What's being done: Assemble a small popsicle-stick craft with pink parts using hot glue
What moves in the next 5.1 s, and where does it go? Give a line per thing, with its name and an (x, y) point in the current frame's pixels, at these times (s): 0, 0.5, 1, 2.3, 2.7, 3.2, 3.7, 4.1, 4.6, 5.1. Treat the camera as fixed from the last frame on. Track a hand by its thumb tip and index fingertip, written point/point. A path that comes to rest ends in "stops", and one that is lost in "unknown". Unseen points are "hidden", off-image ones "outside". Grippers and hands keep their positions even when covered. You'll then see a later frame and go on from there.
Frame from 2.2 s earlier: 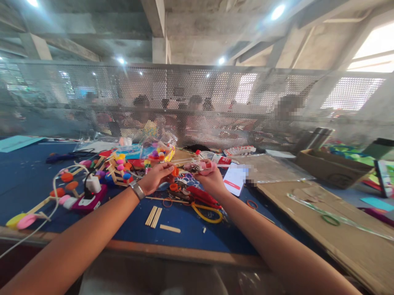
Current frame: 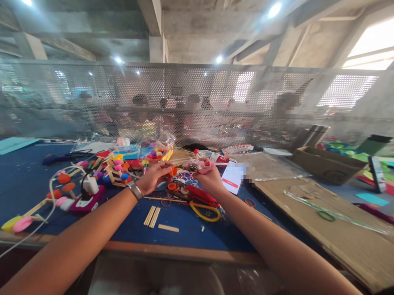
orange bottle cap: (173, 170) (172, 168) (172, 166) (172, 165) (173, 166) (176, 176) (175, 179) (177, 181) (180, 175) (178, 170)
orange bottle cap: (172, 187) (172, 187) (172, 187) (172, 187) (172, 187) (172, 187) (172, 187) (176, 182) (181, 176) (186, 170)
left hand: (173, 168)/(173, 166) (171, 167)/(172, 165) (170, 166)/(170, 162) (172, 167)/(172, 162) (173, 169)/(172, 163) (177, 181)/(179, 170) (175, 190)/(182, 180) (176, 187)/(181, 178) (179, 181)/(180, 173) (179, 175)/(176, 168)
right hand: (193, 173)/(195, 165) (194, 173)/(196, 165) (194, 173)/(195, 165) (192, 174)/(192, 166) (191, 174)/(191, 165) (194, 162)/(198, 168) (193, 164)/(197, 168) (189, 168)/(194, 168) (182, 176)/(183, 172) (186, 171)/(189, 167)

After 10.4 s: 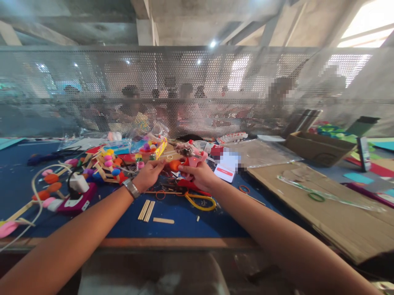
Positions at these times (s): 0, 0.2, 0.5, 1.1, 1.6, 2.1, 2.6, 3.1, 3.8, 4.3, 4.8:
orange bottle cap: (174, 166) (175, 165) (175, 164) (173, 165) (164, 173) (163, 175) hidden hidden (163, 177) stops
orange bottle cap: (177, 166) (178, 165) (178, 164) (176, 165) (166, 174) (164, 175) hidden hidden (164, 178) stops
white bottle cap: hidden hidden hidden hidden hidden hidden (174, 171) (169, 166) (163, 163) (162, 165) (164, 167)
left hand: (169, 160)/(174, 169) (174, 169)/(176, 168) (175, 169)/(176, 165) (174, 168)/(175, 167) (166, 172)/(161, 176) (167, 174)/(173, 166) (170, 175)/(176, 177) (168, 171)/(172, 167) (168, 166)/(163, 164) (164, 168)/(163, 162) (165, 171)/(166, 166)
right hand: (177, 167)/(180, 164) (177, 166)/(183, 167) (176, 166)/(183, 168) (175, 165)/(182, 168) (178, 159)/(179, 165) (176, 161)/(177, 167) (174, 162)/(179, 171) (175, 160)/(180, 169) (184, 155)/(184, 164) (182, 158)/(183, 164) (185, 153)/(185, 165)

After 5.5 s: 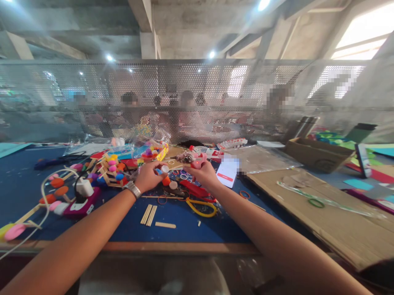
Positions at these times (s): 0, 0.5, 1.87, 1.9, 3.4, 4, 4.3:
pink hot glue gun: (195, 160) (194, 160) (199, 158) (198, 158) (203, 158) (199, 159) (203, 158)
white bottle cap: (165, 169) (166, 164) (171, 166) (171, 166) (175, 171) stops
left hand: (167, 173)/(167, 166) (168, 167)/(168, 160) (172, 171)/(169, 163) (172, 172)/(169, 164) (177, 176)/(175, 169) (178, 178)/(175, 171) (175, 173)/(174, 168)
right hand: (183, 167)/(189, 170) (187, 164)/(192, 170) (188, 166)/(194, 169) (188, 166)/(194, 169) (194, 166)/(200, 170) (189, 171)/(194, 173) (192, 168)/(198, 172)

